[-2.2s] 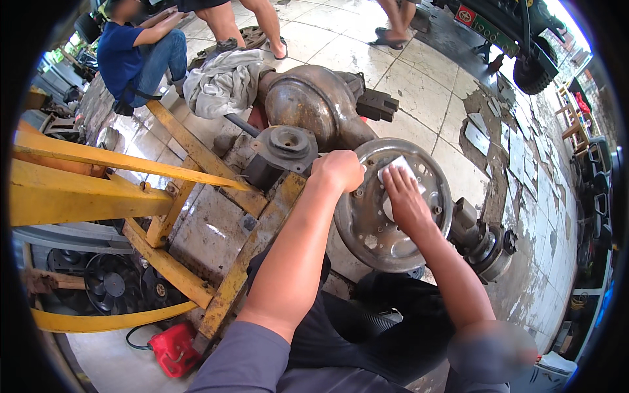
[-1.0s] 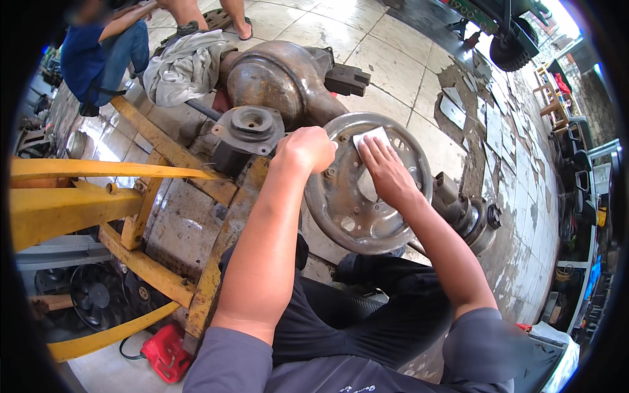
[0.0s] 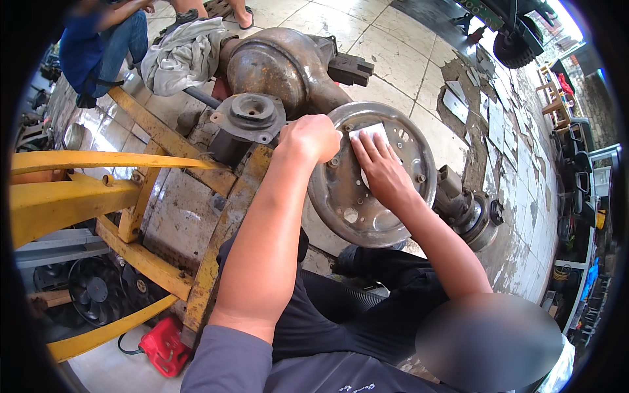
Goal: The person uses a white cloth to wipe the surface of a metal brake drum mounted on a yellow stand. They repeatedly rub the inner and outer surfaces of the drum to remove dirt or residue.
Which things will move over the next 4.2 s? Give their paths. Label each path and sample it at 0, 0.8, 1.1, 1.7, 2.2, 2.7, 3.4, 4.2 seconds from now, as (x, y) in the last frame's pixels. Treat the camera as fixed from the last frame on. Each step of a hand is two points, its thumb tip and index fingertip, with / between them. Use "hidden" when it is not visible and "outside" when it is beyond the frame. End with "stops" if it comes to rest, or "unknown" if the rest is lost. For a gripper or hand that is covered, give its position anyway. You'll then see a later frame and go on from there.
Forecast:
small white cloth: (370, 139) (362, 147) (362, 144) (363, 146) (366, 156) (367, 143) (366, 147) (367, 151)
right hand: (371, 169)/(356, 140) (368, 178)/(352, 150) (367, 176)/(351, 149) (366, 174)/(351, 148) (366, 180)/(353, 152) (365, 173)/(355, 143) (366, 176)/(354, 147) (367, 183)/(356, 155)

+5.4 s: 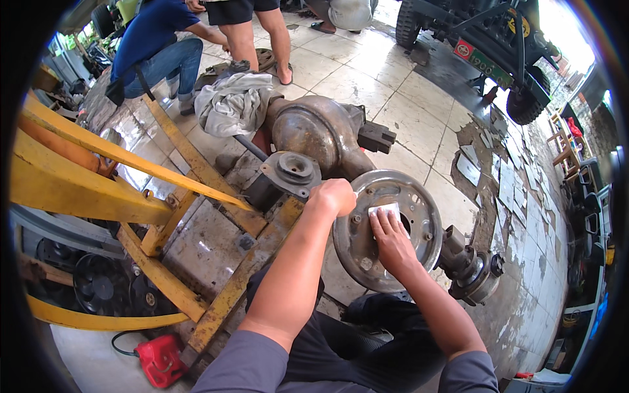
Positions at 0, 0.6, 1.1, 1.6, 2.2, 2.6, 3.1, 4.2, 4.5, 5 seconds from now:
small white cloth: (384, 214) (384, 212) (385, 203) (383, 209) (384, 199) (409, 182) (392, 202) (394, 195) (409, 203) (410, 198)
right hand: (381, 235)/(374, 210) (382, 234)/(375, 210) (385, 229)/(376, 206) (382, 231)/(374, 207) (381, 225)/(375, 200) (410, 209)/(401, 182) (393, 222)/(384, 200) (391, 212)/(389, 191) (404, 218)/(403, 197) (401, 214)/(403, 193)

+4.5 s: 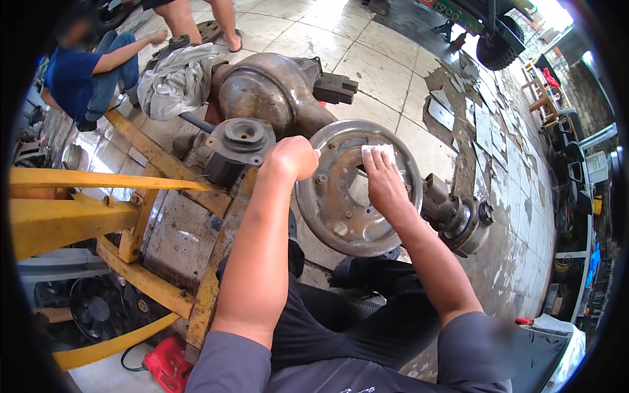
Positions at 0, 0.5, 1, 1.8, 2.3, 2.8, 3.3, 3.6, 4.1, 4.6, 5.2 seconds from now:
small white cloth: (378, 155) (379, 149) (377, 153) (377, 149) (377, 154) (376, 154) (374, 152) (372, 156) (370, 151) (369, 156) (366, 162)
right hand: (376, 172)/(371, 149) (371, 168)/(370, 145) (370, 169)/(371, 147) (370, 169)/(369, 147) (369, 171)/(369, 149) (373, 175)/(367, 152) (370, 173)/(365, 149) (368, 175)/(363, 151) (368, 175)/(361, 151) (366, 178)/(360, 153) (361, 181)/(355, 157)

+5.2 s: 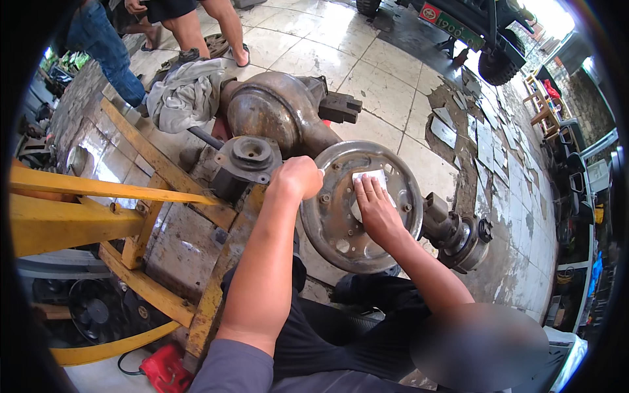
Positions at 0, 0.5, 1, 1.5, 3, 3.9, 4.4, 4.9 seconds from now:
small white cloth: (371, 182) (371, 170) (365, 181) (362, 174) (348, 187) (348, 188) (349, 177) (349, 188)
right hand: (365, 200)/(360, 177) (364, 192)/(360, 168) (360, 200)/(357, 176) (359, 198)/(352, 173) (353, 217)/(338, 193) (352, 216)/(338, 191) (359, 203)/(344, 176) (356, 214)/(341, 190)

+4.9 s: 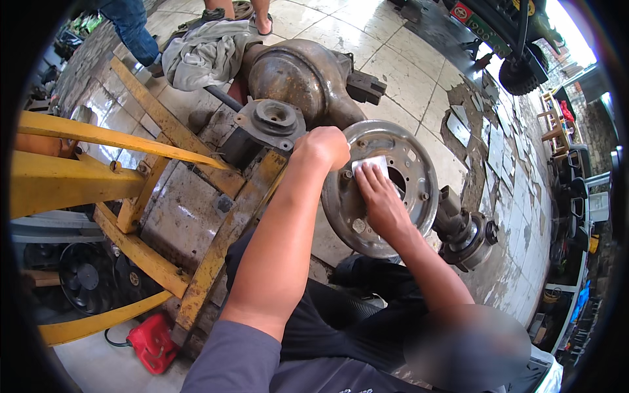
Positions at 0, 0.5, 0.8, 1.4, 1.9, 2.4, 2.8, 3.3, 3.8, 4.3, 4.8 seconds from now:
small white cloth: (370, 168) (369, 169) (396, 145) (396, 151) (393, 160) (390, 153) (389, 153) (381, 165) (381, 155) (376, 162) (394, 160)
right hand: (373, 196)/(361, 169) (370, 196)/(359, 169) (405, 179)/(396, 143) (392, 170)/(389, 145) (385, 177)/(385, 154) (381, 172)/(381, 149) (376, 171)/(377, 147) (371, 183)/(372, 157) (374, 181)/(370, 153) (372, 189)/(365, 162) (391, 181)/(385, 156)

